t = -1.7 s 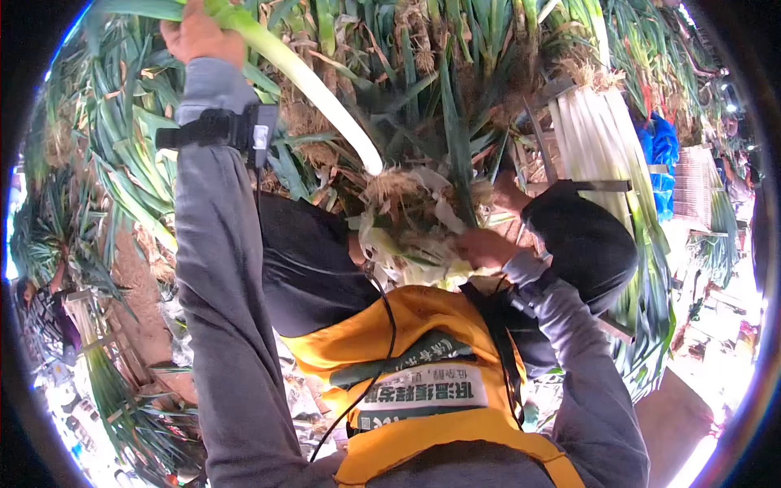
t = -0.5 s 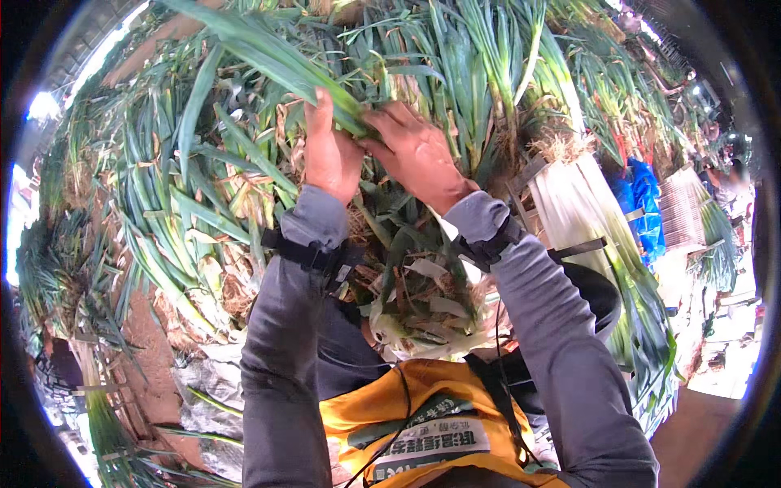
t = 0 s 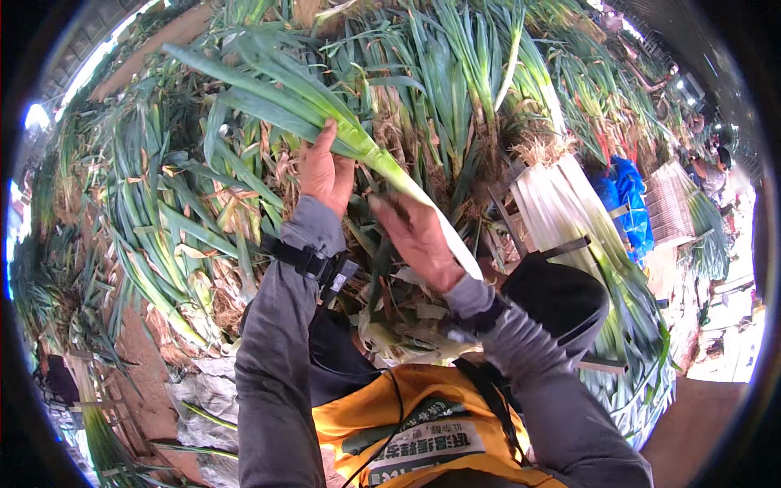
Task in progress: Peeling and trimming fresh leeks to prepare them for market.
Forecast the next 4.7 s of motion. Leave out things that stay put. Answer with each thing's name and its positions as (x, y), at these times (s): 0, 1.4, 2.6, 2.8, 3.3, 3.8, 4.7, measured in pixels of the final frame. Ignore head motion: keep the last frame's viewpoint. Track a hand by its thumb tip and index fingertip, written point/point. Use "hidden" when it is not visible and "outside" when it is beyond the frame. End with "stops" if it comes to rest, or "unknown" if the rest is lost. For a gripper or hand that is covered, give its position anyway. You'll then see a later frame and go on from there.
slender leek with white stalk: (381, 162) (712, 191) (618, 248) (614, 246) (616, 258) (621, 268) hidden
left hand: (333, 123)/(328, 112) (443, 188)/(444, 190) (568, 179)/(574, 166) (564, 181)/(572, 170) (555, 179)/(567, 168) (555, 178)/(570, 168) (581, 201)/(586, 186)
right hand: (379, 203)/(378, 195) (713, 204)/(719, 205) (624, 279)/(628, 264) (622, 281)/(626, 268) (620, 281)/(626, 268) (637, 322)/(641, 305) (644, 339)/(650, 324)

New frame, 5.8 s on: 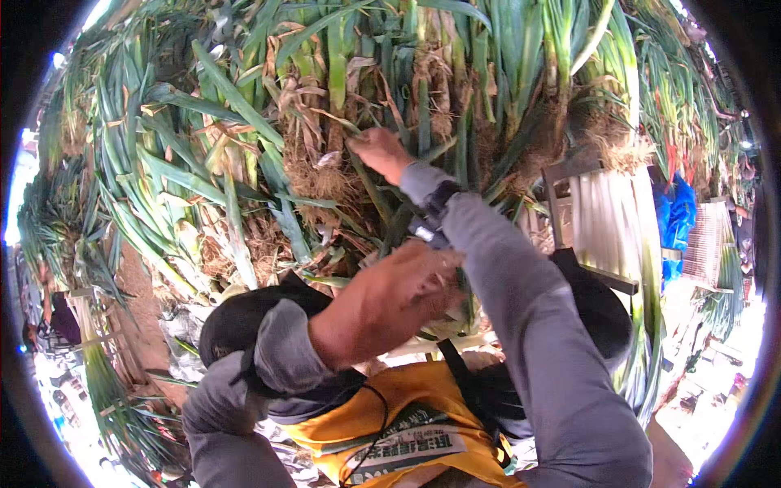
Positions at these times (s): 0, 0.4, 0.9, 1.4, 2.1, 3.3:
thick leek with bushy roots: (337, 71) (372, 63) (443, 131) (506, 225) (414, 121) (349, 127)
left hand: (451, 299)/(465, 261) (445, 314)/(463, 265) (373, 99)/(380, 90) (452, 90)/(463, 96) (377, 27)/outside (269, 28)/(298, 9)
right hand: (346, 146)/(362, 151) (374, 143)/(381, 138) (470, 244)/(466, 222) (518, 417)/(527, 385) (463, 134)/(474, 114) (463, 203)/(460, 200)

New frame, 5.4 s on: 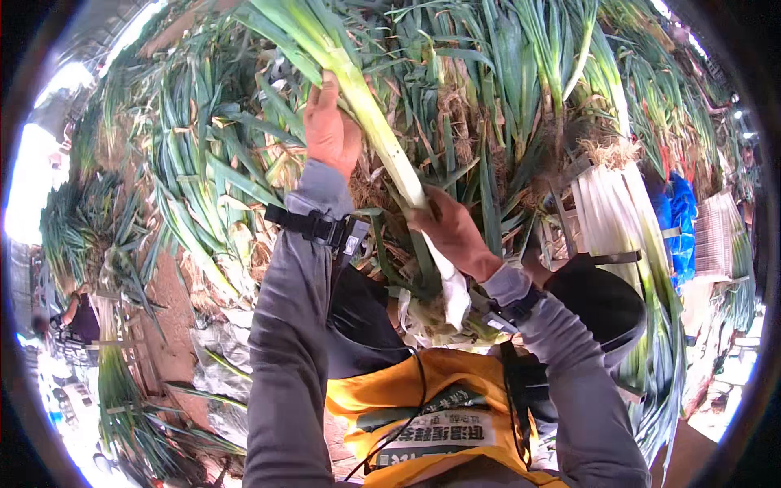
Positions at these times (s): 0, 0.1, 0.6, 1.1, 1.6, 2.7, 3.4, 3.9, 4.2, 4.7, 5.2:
thick leek with bushy roots: (371, 120) (379, 119) (364, 105) (377, 148) (405, 171) (354, 156) (361, 171) (378, 148) (356, 151) (351, 164) (347, 167)
left hand: (329, 75)/(344, 63) (322, 75)/(342, 63) (373, 123)/(370, 128) (337, 84)/(337, 76) (374, 73)/(385, 68) (257, 84)/(275, 81) (289, 98)/(300, 98) (295, 81)/(312, 85) (280, 68)/(296, 65) (270, 77)/(250, 79) (256, 98)/(258, 100)
right hand: (419, 211)/(416, 189) (425, 200)/(424, 180) (435, 186)/(431, 173) (424, 172)/(437, 167) (425, 114)/(421, 122) (422, 246)/(419, 222) (469, 299)/(476, 290) (578, 267)/(573, 263) (440, 272)/(447, 266) (416, 255)/(432, 218) (430, 267)/(433, 237)

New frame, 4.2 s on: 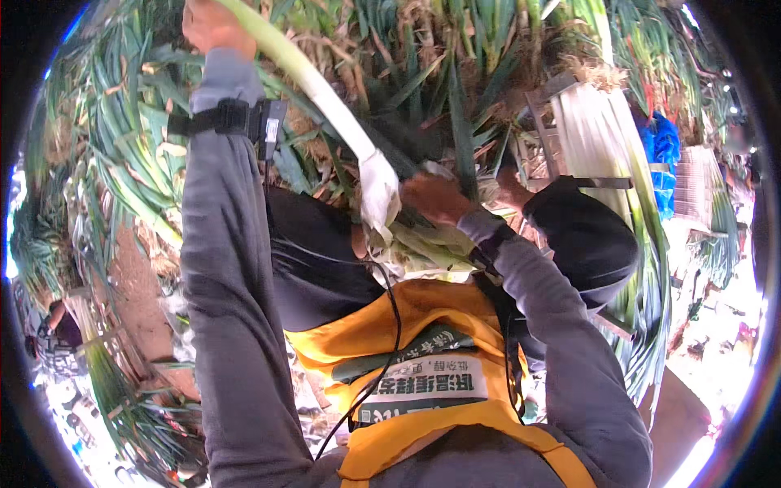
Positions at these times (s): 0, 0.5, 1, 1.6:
thick leek with bushy roots: (295, 66) (288, 77) (285, 83) (285, 92)
left hand: outside (192, 6)/(172, 16) (181, 34)/(185, 37) (195, 29)/(206, 34)
right hand: (405, 193)/(412, 186) (375, 173)/(390, 129) (392, 187)/(393, 151) (428, 219)/(423, 212)

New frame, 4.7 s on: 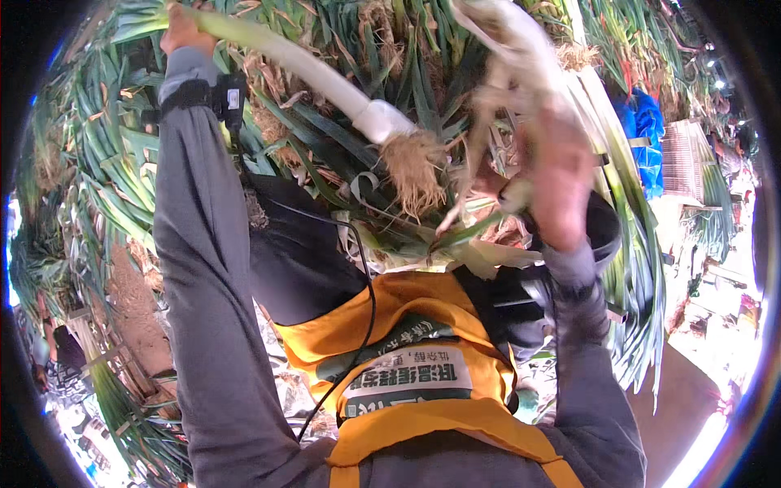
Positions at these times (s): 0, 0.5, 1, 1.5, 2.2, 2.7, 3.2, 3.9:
thick leek with bushy roots: (290, 56) (292, 60) (301, 48) (290, 0) (299, 70) (284, 77) (290, 62) (236, 47)
left hand: (182, 6)/(193, 6) (197, 0)/(211, 3) outside/(215, 0) outside outside (164, 20)/(177, 14) (171, 12)/(184, 7) (168, 16)/(189, 7)
right hand: (521, 153)/(522, 129) (403, 145)/(391, 133) (498, 172)/(494, 138) (396, 124)/(408, 83) (348, 136)/(353, 124) (572, 135)/(574, 124) (402, 144)/(409, 140) (402, 172)/(404, 164)

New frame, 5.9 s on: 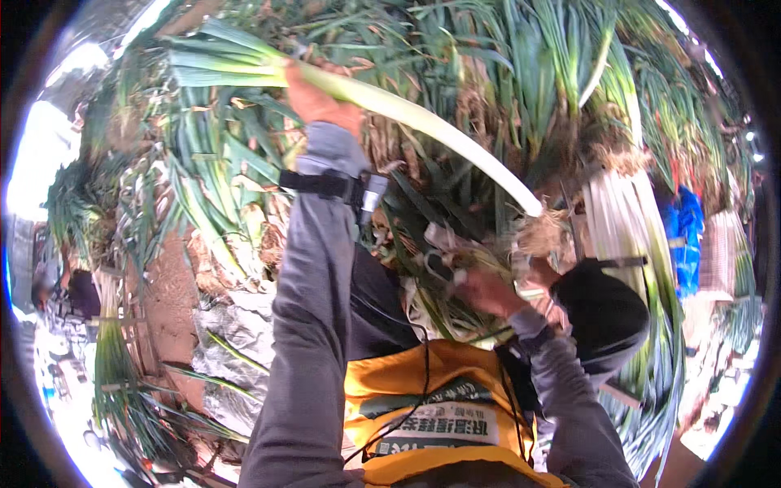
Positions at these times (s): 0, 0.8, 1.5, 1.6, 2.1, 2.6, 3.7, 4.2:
thick leek with bushy roots: (384, 104) (583, 132) (728, 207) (699, 267) (672, 269) (655, 253) hidden hidden
left hand: (285, 62)/(305, 64) (495, 97)/(511, 99) (538, 169)/(532, 173) (536, 177)/(530, 182) (523, 184)/(521, 190) (532, 212)/(528, 219) (521, 223)/(522, 224) (476, 208)/(486, 205)
right hand: (456, 290)/(451, 272) (566, 110)/(562, 94) (736, 272)/(743, 259) (701, 295)/(703, 290) (679, 301)/(683, 299) (646, 287)/(655, 294) (571, 186)/(565, 179) (398, 168)/(415, 166)

